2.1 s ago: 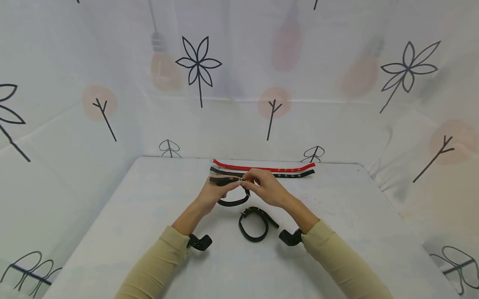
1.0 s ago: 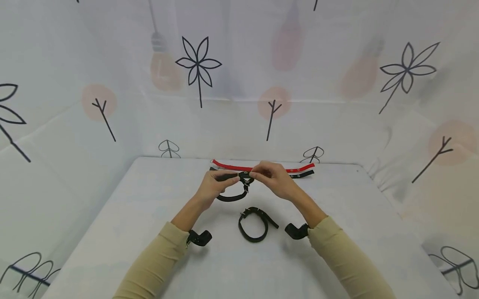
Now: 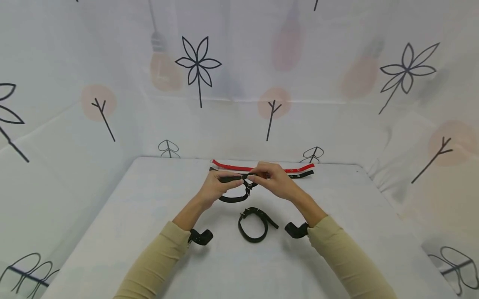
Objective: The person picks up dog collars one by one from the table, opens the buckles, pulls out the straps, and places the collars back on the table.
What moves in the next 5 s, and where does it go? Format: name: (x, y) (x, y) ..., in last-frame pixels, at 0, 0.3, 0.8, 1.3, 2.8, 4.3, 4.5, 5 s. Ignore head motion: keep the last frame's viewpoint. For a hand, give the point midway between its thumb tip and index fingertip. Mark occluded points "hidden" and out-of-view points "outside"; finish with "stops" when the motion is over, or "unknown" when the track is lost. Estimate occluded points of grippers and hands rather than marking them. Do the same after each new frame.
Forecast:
black dog collar: (234, 199) (233, 199) (233, 198) (237, 198) (241, 204) stops
left hand: (248, 180) (247, 180) (247, 179) (244, 175) (257, 185) (257, 188) (256, 187) (255, 184)
right hand: (256, 180) (261, 178) (267, 174) (269, 164) (263, 172) (261, 177) (261, 176) (263, 173)

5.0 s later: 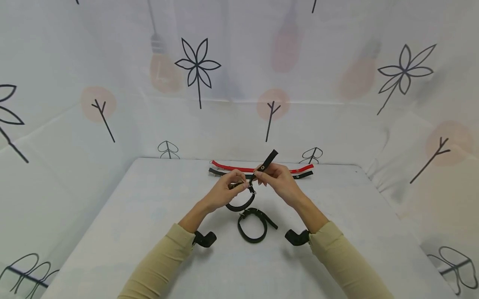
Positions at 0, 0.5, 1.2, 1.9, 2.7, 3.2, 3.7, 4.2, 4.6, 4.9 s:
black dog collar: (239, 208) (240, 204) (236, 203) (242, 197) (243, 197) (243, 197) (244, 197) (244, 199) stops
left hand: (254, 185) (259, 185) (252, 178) (250, 174) (248, 176) (248, 176) (246, 174) stops
right hand: (262, 174) (260, 176) (257, 186) (258, 182) (261, 181) (258, 180) (260, 179) stops

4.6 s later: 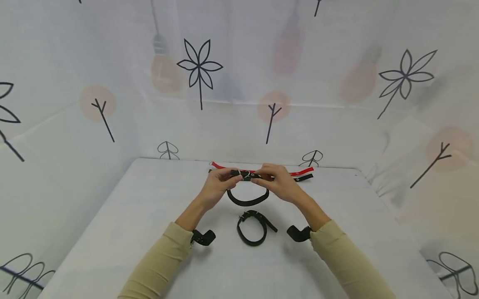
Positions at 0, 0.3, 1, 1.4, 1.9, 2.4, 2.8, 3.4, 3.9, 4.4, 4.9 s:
black dog collar: (247, 203) (247, 203) (246, 202) (246, 202) (248, 200) (253, 196) (255, 192) (260, 183) (264, 179) (264, 178) (262, 185)
left hand: (248, 176) (246, 175) (241, 173) (238, 173) (235, 174) (229, 179) (221, 178) (213, 172) (215, 175) (217, 175) (219, 178)
right hand: (260, 182) (263, 182) (268, 184) (275, 184) (282, 183) (292, 178) (297, 177) (304, 177) (309, 176) (307, 179) (305, 182)

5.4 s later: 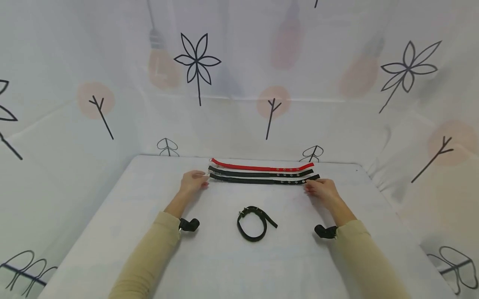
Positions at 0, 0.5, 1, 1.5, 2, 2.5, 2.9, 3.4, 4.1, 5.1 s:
dark olive dog collar: (253, 223) (253, 223) (253, 223) (253, 223) (253, 224) (255, 205) (258, 200) (250, 194) (252, 190) (253, 188)
left hand: (212, 176) (215, 181) (233, 192) (245, 205) (250, 214) (252, 200) (253, 199) (258, 201) (262, 203) (248, 191)
right hand: (314, 182) (319, 188) (296, 196) (275, 213) (268, 217) (268, 198) (269, 190) (264, 189) (265, 189) (270, 181)

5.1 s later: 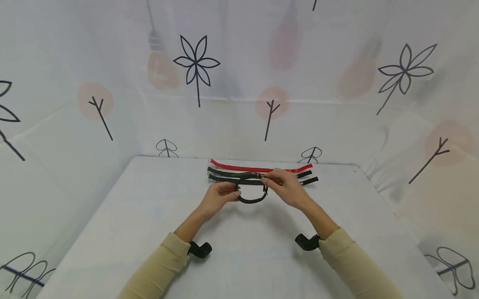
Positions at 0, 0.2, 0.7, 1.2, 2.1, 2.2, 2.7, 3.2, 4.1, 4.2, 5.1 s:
dark olive dog collar: (251, 189) (252, 190) (247, 194) (243, 200) (242, 200) (241, 200) stops
right hand: (269, 182) (268, 182) (263, 186) (259, 192) (257, 191) (258, 190) (259, 189) stops

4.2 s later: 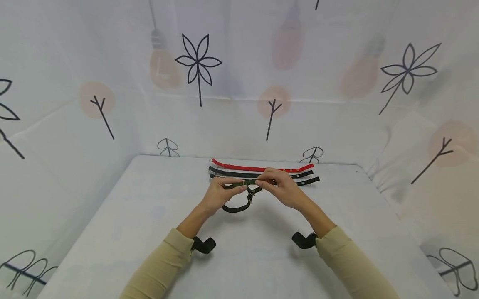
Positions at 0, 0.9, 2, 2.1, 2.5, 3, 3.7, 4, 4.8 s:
right hand: (263, 186) (263, 187) (270, 177) (271, 177) (274, 173) (274, 169) (260, 181) stops

